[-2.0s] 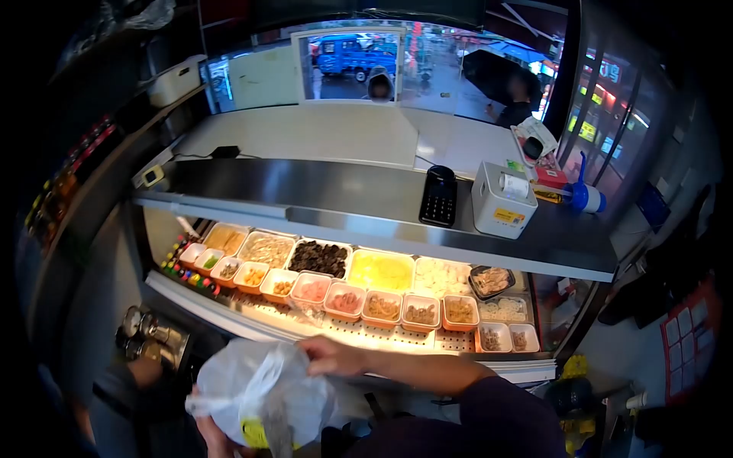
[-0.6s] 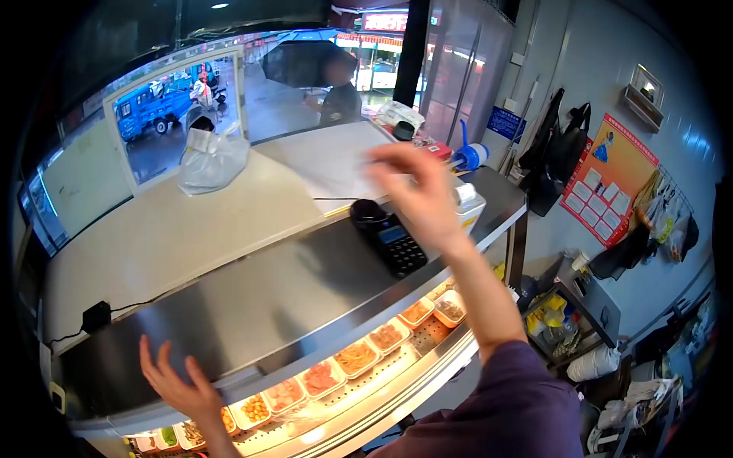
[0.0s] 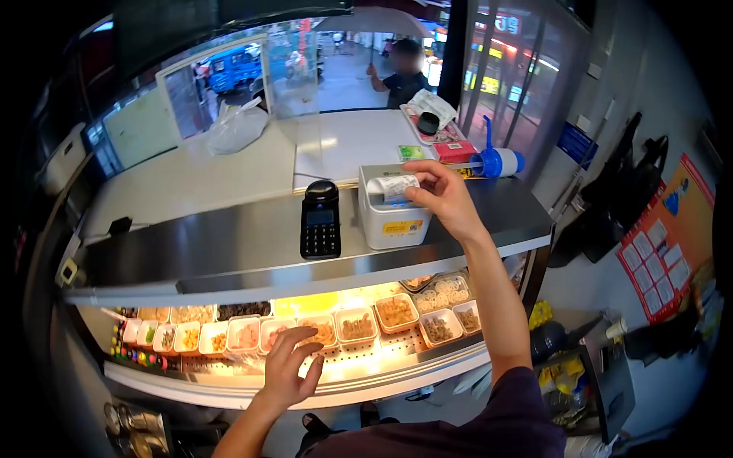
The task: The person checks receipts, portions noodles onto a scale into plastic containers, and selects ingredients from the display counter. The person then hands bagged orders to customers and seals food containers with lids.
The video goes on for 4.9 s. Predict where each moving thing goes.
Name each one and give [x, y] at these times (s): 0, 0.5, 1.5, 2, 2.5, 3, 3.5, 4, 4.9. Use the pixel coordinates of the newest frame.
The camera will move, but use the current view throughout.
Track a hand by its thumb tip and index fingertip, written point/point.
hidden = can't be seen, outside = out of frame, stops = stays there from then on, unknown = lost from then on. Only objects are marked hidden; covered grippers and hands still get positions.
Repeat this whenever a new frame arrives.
paper receipt: [397, 188] [406, 179] [240, 370] [168, 370] [145, 358] [152, 371] [150, 368] [118, 326] [116, 324]
left hand: [321, 357]/[319, 346] [379, 255]/[357, 218] [196, 362]/[196, 353] [127, 359]/[131, 345] [110, 346]/[118, 334] [123, 358]/[128, 340] [124, 359]/[130, 340] [107, 328]/[115, 327] [99, 322]/[113, 320]
right hand: [409, 194]/[404, 170] [410, 199]/[416, 158] [267, 393]/[269, 391] [178, 386]/[182, 385] [149, 374]/[152, 375] [153, 384]/[149, 382] [147, 378]/[150, 377] [146, 371]/[146, 367] [105, 333]/[97, 326]

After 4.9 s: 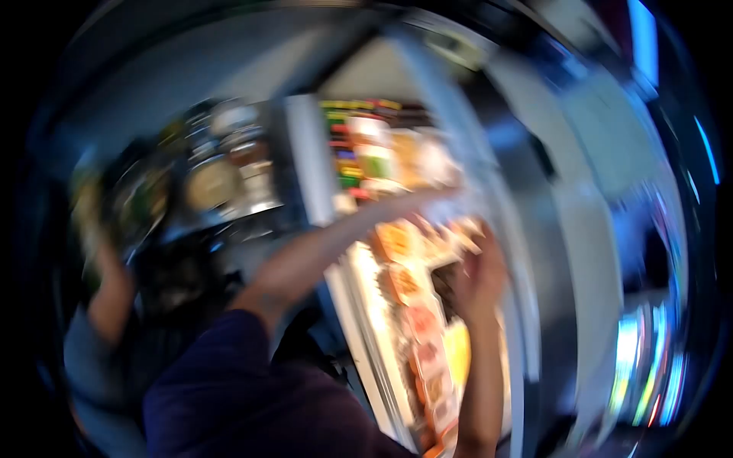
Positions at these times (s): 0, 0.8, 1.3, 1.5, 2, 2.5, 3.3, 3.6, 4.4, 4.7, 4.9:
black plastic container: hidden hidden hidden hidden hidden hidden [123, 420] [131, 405] [175, 444] [161, 429] [149, 403]
left hand: [457, 191]/[460, 214] [220, 457]/[221, 452] outside outside outside outside outside outside outside [161, 450]/[162, 447] [145, 424]/[146, 422]
right hand: [467, 255]/[476, 231] outside [126, 410]/[126, 411] [113, 408]/[114, 408] [113, 408]/[115, 410] [104, 415]/[105, 414] [123, 431]/[124, 428] [139, 427]/[141, 427] [138, 370]/[142, 371] [135, 308]/[145, 307] [137, 305]/[142, 302]

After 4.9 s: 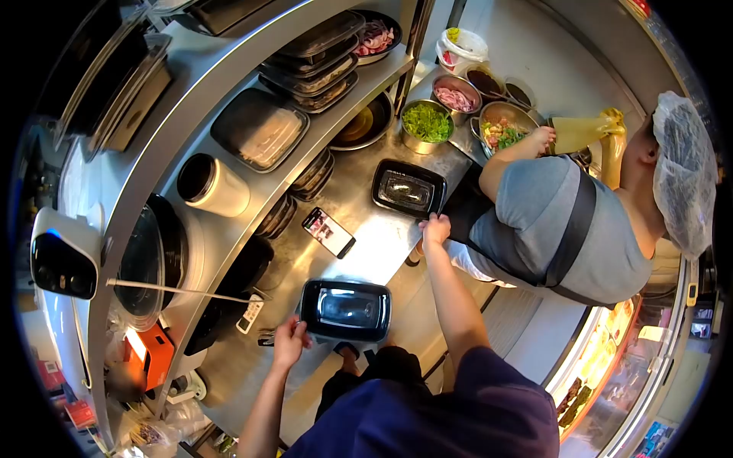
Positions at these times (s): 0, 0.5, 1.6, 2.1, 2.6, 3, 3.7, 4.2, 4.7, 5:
black plastic container: [345, 310] [395, 194] [407, 176] [407, 176] [407, 176] [407, 176] [407, 176] [407, 176] hidden hidden
black plastic container: [409, 189] [416, 285] [304, 334] [225, 310] [225, 310] [225, 310] [225, 310] hidden hidden hidden
black plastic container: hidden hidden hidden hidden [247, 274] [248, 272] [241, 273] [239, 379] outside outside
left hand: [303, 324]/[307, 322] [359, 188]/[355, 184] [262, 410]/[262, 402] [255, 428]/[254, 422] [238, 383]/[232, 372] [231, 335]/[216, 322] [278, 411]/[269, 402] [258, 444]/[252, 435] outside outside
right hand: [432, 213]/[436, 215] [445, 314]/[453, 313] [316, 385]/[319, 379] [205, 364]/[210, 363] [255, 257]/[263, 255] [255, 255]/[257, 251] [248, 258]/[248, 253] [267, 400]/[256, 380] outside outside

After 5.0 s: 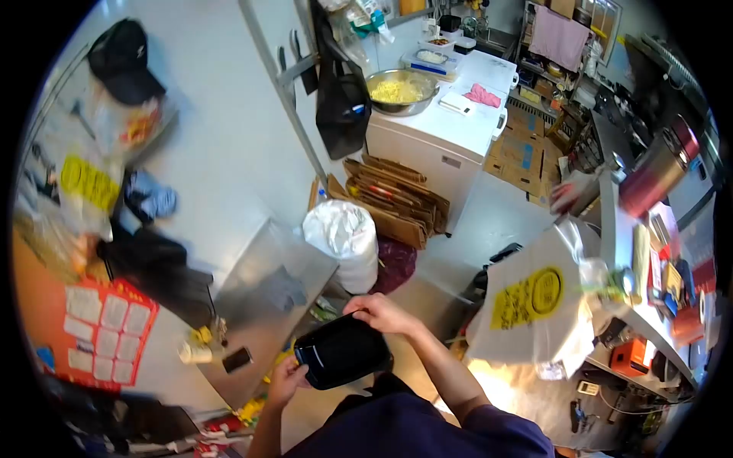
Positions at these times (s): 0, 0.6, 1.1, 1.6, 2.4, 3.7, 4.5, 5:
black plastic container: [342, 350] [368, 186] [441, 121] [458, 91] stops
clear plastic bag: hidden [419, 89] [419, 89] [419, 89] [414, 87] [401, 104] [404, 49] outside
bunch of yellow noodles: hidden hidden hidden hidden hidden hidden [408, 54] [412, 18]
left hand: [307, 363]/[309, 361] [337, 189]/[336, 192] [428, 120]/[427, 122] [452, 90]/[451, 94] [472, 124]/[471, 127] [418, 96]/[413, 99] [467, 175]/[465, 178] [479, 189]/[477, 193]
right hand: [357, 314]/[349, 310] [444, 165]/[450, 165] [473, 106]/[479, 97] [472, 100]/[478, 93] [428, 71]/[424, 71] [410, 98]/[392, 94] [410, 37]/[402, 37] outside

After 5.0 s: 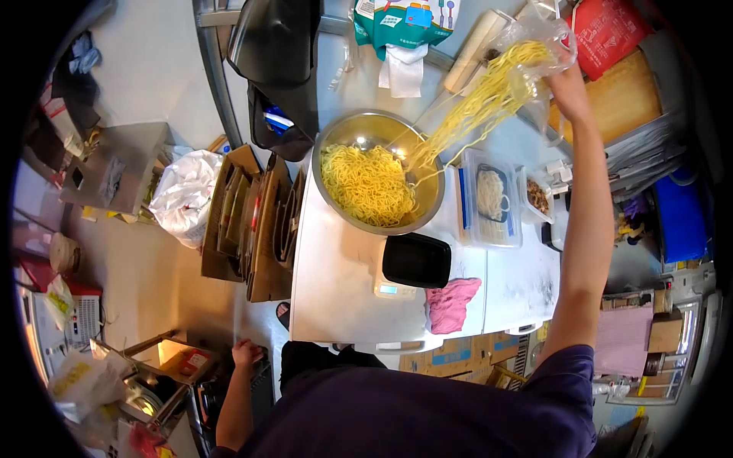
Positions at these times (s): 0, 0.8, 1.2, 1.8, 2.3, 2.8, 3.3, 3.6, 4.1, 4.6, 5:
clear plastic bag: [538, 55] [650, 120] [499, 191] [428, 186] [410, 161] [441, 139] [607, 132] [613, 166] [430, 252] [434, 245] [425, 248]
bunch of yellow noodles: [487, 101] [605, 148] [476, 230] [410, 262] [410, 262] [410, 262] [410, 262] [410, 262] [410, 262] hidden hidden
bunch of yellow noodles: hidden hidden hidden hidden [402, 171] [439, 168] [566, 145] [573, 172] [436, 258] [422, 263] [420, 262]
left hand: [251, 341]/[251, 338] [281, 362]/[280, 358] [278, 360]/[276, 355] [272, 378]/[269, 374] [256, 378]/[254, 376] [268, 361]/[264, 356] [279, 369]/[276, 365] [281, 359]/[279, 354] [281, 363]/[279, 360] [287, 332]/[287, 331] [379, 275]/[377, 267]

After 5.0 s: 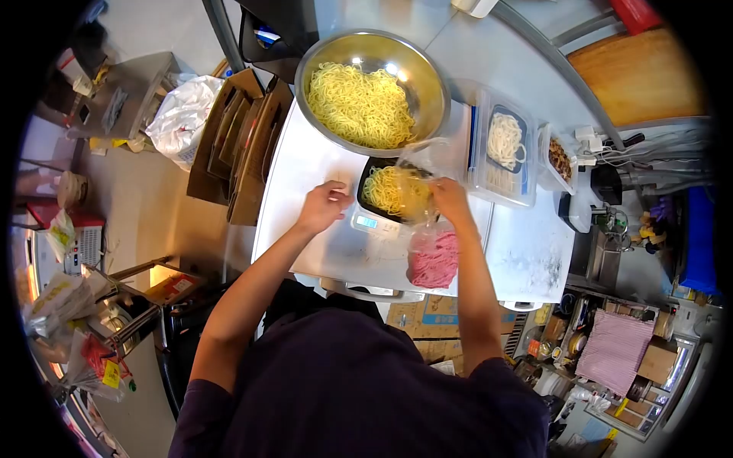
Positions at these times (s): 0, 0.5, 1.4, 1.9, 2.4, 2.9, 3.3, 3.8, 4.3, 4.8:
clear plastic bag: [421, 185] [426, 168] [444, 44] [629, 52] [679, 142] [429, 185] [407, 174] [375, 183] [381, 172] [408, 202]
bunch of yellow noodles: hidden hidden [427, 46] [561, 31] [609, 90] [412, 189] [396, 186] [378, 183] [380, 187] [386, 189]
left hand: [347, 198]/[348, 189] [355, 200]/[356, 193] [231, 286]/[231, 282] [241, 285]/[241, 282] [243, 283]/[243, 279] [273, 226]/[275, 223] [349, 194]/[345, 186] [355, 196]/[354, 189] [358, 199]/[357, 192] [346, 201]/[345, 193]
right hand: [430, 185]/[434, 182] [440, 167]/[439, 172] [450, 30]/[448, 25] unknown

